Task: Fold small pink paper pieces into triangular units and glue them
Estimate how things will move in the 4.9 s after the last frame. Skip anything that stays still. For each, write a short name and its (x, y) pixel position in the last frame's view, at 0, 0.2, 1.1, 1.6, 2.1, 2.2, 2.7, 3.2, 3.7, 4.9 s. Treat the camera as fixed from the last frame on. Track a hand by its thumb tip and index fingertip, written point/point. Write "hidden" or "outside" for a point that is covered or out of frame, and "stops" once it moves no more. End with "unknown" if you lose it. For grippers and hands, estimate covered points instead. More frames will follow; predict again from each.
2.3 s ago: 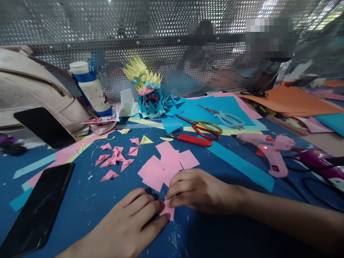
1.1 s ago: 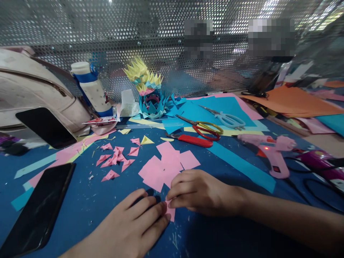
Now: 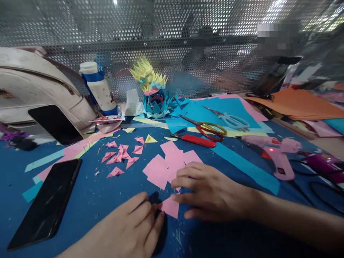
small pink folded paper square: (171, 206) (172, 206) (174, 208) (172, 206) (172, 208) (171, 206) (170, 199) (170, 203) (172, 198) (183, 212)
left hand: (160, 231)/(166, 215) (160, 232)/(166, 216) (162, 231)/(170, 216) (157, 231)/(167, 215) (170, 211)/(165, 205) (171, 208)/(165, 206) (165, 196)/(163, 200) (166, 198)/(166, 194) (164, 203)/(169, 184) (176, 241)/(176, 218)
right hand: (183, 217)/(174, 201) (188, 197)/(184, 197) (183, 213)/(171, 201) (184, 196)/(184, 198) (178, 219)/(177, 197) (175, 211)/(178, 197) (178, 196)/(181, 202) (178, 195)/(185, 203) (181, 190)/(192, 201) (179, 198)/(177, 200)

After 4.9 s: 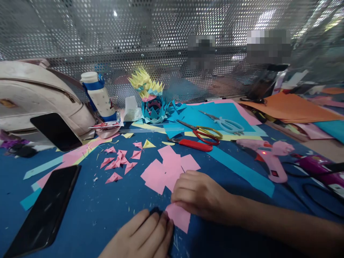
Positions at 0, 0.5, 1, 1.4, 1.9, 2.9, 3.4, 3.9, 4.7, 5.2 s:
left hand: (172, 246)/(173, 223) (168, 236)/(170, 218) (170, 238)/(171, 220) (171, 236)/(172, 219) (167, 229)/(171, 220) (164, 228)/(170, 217) (160, 231)/(168, 223) (160, 234)/(168, 225) (159, 243)/(170, 239) (159, 242)/(169, 234)
right hand: (175, 202)/(175, 205) (180, 207)/(176, 211) (182, 209)/(176, 212) (182, 211)/(177, 210) (182, 211)/(173, 211) (183, 215)/(175, 217) (183, 216)/(173, 218) (184, 216)/(172, 221) (185, 216)/(175, 216) (186, 216)/(175, 214)

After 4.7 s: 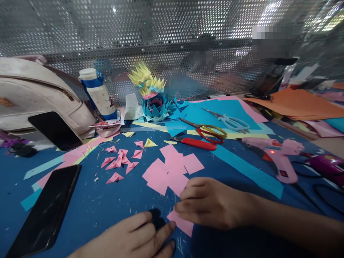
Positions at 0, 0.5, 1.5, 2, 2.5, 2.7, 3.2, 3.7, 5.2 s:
small pink folded paper square: (183, 223) (183, 223) (184, 223) (182, 223) (184, 220) (184, 220) (184, 219) (183, 219) (176, 226)
left hand: (162, 247)/(174, 243) (162, 248)/(173, 237) (163, 244)/(174, 233) (161, 246)/(169, 233) (162, 257)/(170, 238) outside/(170, 239) (160, 245)/(169, 233) (152, 232)/(171, 230) outside/(184, 239)
right hand: (189, 220)/(178, 219) (190, 220)/(178, 217) (191, 217)/(180, 218) (185, 219)/(178, 216) (190, 215)/(186, 207) (189, 225)/(184, 211) (189, 222)/(183, 206) (186, 209)/(180, 208) (179, 225)/(181, 223)

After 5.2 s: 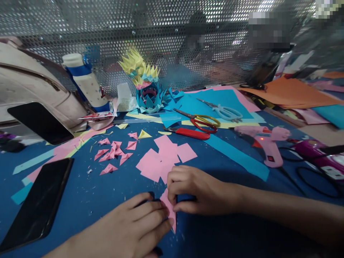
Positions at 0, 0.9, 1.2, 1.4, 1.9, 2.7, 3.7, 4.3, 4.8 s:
left hand: (168, 255)/(176, 220) (171, 255)/(179, 227) (172, 252)/(178, 225) (170, 246)/(179, 226) (167, 244)/(177, 227) (162, 200)/(168, 200) (163, 201)/(168, 210) (166, 199)/(167, 205) (165, 198)/(167, 204)
right hand: (172, 208)/(174, 207) (169, 203)/(174, 204) (167, 205)/(174, 202) (166, 205)/(174, 202) (166, 204)/(174, 202) (171, 202)/(173, 203) (187, 244)/(183, 226) (189, 246)/(180, 228) (189, 242)/(175, 227)

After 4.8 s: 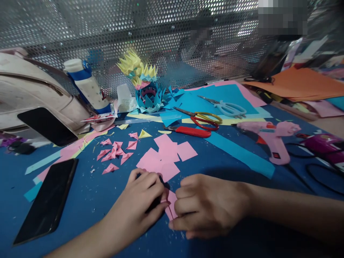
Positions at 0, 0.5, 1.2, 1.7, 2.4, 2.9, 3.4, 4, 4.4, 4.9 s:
left hand: (164, 196)/(165, 202) (167, 203)/(168, 202) (157, 233)/(171, 222) (159, 232)/(171, 221) (156, 230)/(170, 219) (155, 234)/(171, 221) (155, 233)/(171, 221) (160, 234)/(173, 222) (160, 236)/(174, 224) (162, 241)/(174, 224)
right hand: (185, 240)/(173, 225) (186, 240)/(172, 227) (182, 235)/(171, 223) (182, 233)/(172, 225) (186, 226)/(174, 220) (181, 209)/(173, 208) (182, 211)/(175, 208) (182, 211)/(174, 209) (183, 211)/(175, 209) (182, 224)/(170, 219)

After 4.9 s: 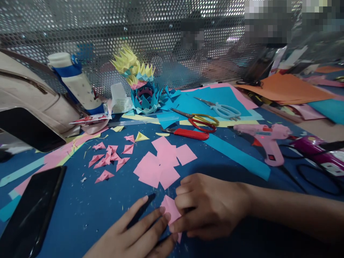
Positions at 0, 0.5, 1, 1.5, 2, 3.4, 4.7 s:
left hand: outside/(176, 236) outside/(176, 236) (160, 256)/(173, 233) (162, 246)/(171, 230) (158, 246)/(172, 235) (165, 252)/(179, 238) (169, 257)/(177, 237)
right hand: (186, 237)/(172, 231) (186, 239)/(172, 233) (195, 253)/(181, 250) (182, 236)/(171, 232) (177, 233)/(167, 224) (168, 216)/(172, 209) (165, 208)/(175, 209)

